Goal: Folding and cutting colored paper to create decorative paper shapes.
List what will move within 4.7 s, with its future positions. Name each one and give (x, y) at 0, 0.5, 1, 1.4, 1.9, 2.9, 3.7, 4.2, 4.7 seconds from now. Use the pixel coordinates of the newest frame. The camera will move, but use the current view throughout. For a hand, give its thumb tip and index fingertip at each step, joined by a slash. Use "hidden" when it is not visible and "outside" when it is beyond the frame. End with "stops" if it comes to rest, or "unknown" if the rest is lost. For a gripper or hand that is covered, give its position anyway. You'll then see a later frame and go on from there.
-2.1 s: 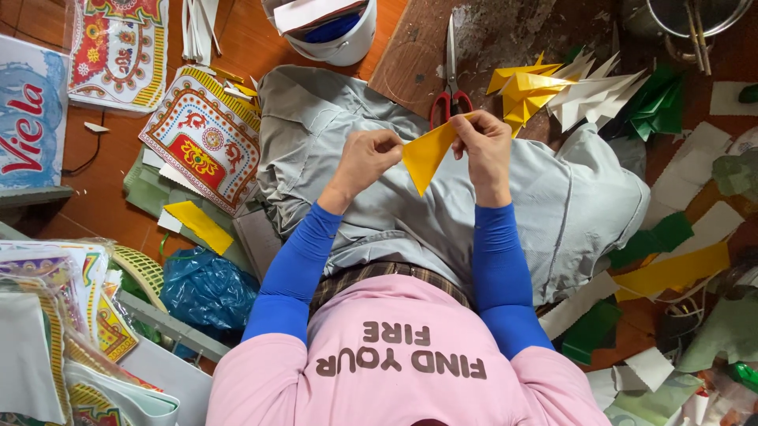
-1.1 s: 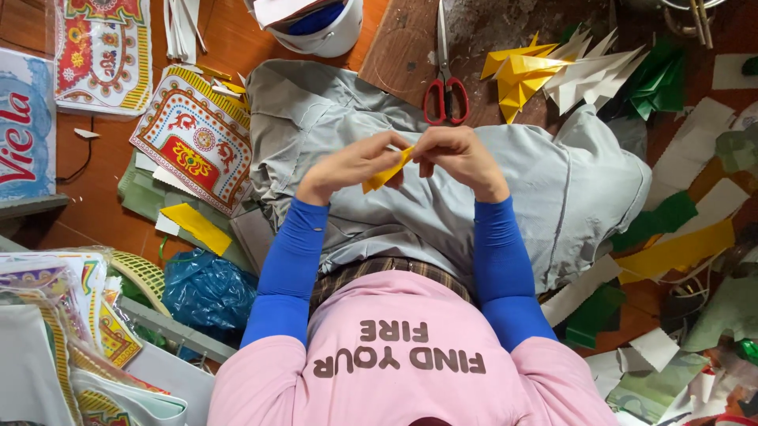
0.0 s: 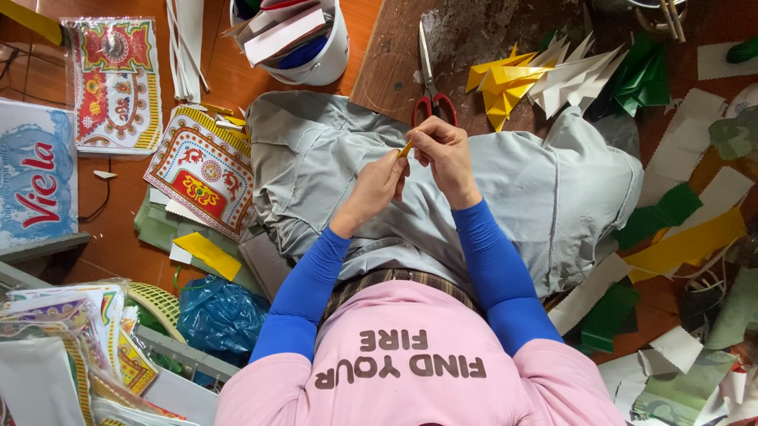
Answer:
folded yellow paper: (404, 151) (398, 159) (402, 172) (414, 165) (417, 160) (405, 152) (379, 141) (377, 126) (375, 124)
left hand: (405, 157)/(404, 174) (402, 154)/(403, 156) (399, 158)/(397, 160) (399, 168)/(399, 172) (395, 174)/(394, 176) (406, 143)/(407, 145) (355, 98)/(358, 98) (373, 114)/(368, 102) (372, 117)/(368, 106)
right hand: (414, 133)/(412, 137) (402, 139)/(402, 141) (411, 133)/(415, 139) (431, 117)/(432, 125) (443, 112)/(444, 121) (448, 107)/(431, 108) (398, 148)/(396, 154) (393, 146)/(398, 144) (392, 149)/(388, 130)

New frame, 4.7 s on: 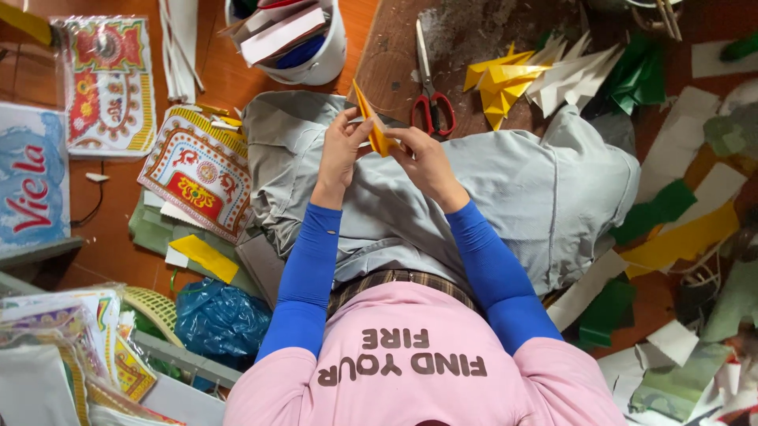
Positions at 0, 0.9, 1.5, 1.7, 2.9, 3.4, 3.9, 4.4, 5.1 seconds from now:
folded yellow paper: (373, 128) (390, 121) (383, 117) (377, 115) (372, 99) (394, 94) (427, 91) (377, 117) (398, 111)
folded yellow paper: hidden hidden hidden hidden (393, 87) (433, 90) (475, 94) stops
thin white paper strip: (697, 265) (697, 265) (697, 265) (697, 265) (697, 265) (697, 265) (697, 265) (697, 265) (744, 256)
left hand: (369, 121)/(365, 110) (371, 120)/(367, 111) (381, 125)/(380, 126) (364, 116)/(366, 116) (369, 100)/(371, 97) (388, 98)/(392, 94) (428, 96)/(435, 86) (377, 114)/(376, 97) (389, 108)/(395, 106)
right hand: (390, 152)/(386, 134) (403, 126)/(409, 141) (390, 138)/(394, 141) (397, 130)/(401, 138) (390, 120)/(391, 117) (400, 120)/(421, 88) (634, 203)/(635, 204) (683, 271)/(709, 259) outside

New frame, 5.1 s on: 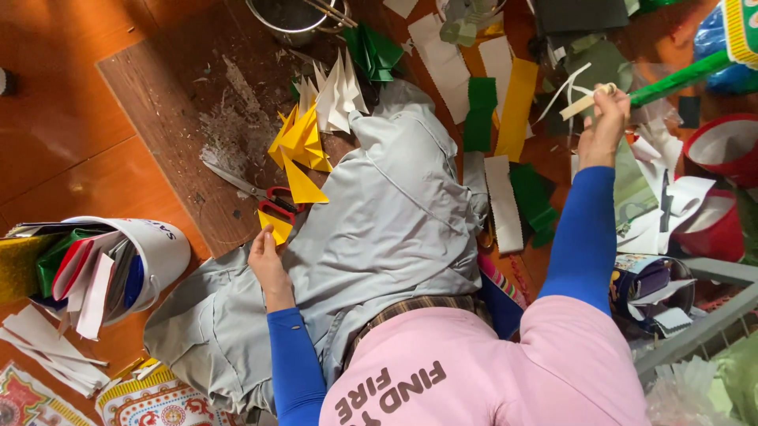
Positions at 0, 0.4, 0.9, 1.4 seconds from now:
folded yellow paper: (275, 226) (282, 216) (279, 194) (247, 218)
small cream stapler: (583, 103) (592, 103) (560, 76) hidden
thin white paper strip: (559, 91) (562, 98) (496, 121) (496, 121)
left hand: (266, 232)/(270, 225) (274, 223)/(278, 215) (289, 206)/(282, 204) (236, 232)/(234, 225)
right hand: (600, 91)/(611, 84) (608, 64)/(620, 75) (568, 38)/(557, 44) (253, 215)/(260, 210)

